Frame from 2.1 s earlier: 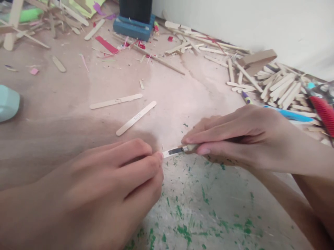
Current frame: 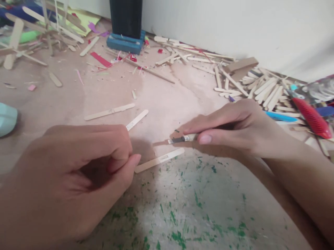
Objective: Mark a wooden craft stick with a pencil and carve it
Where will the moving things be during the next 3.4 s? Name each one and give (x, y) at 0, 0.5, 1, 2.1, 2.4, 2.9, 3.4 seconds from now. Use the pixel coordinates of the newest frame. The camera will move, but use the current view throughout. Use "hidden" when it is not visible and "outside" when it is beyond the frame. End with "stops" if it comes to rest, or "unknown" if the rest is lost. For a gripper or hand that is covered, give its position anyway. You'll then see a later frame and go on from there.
small craft knife: (187, 138) (187, 136) (188, 135) (191, 126) (192, 124) (195, 121) (198, 118)

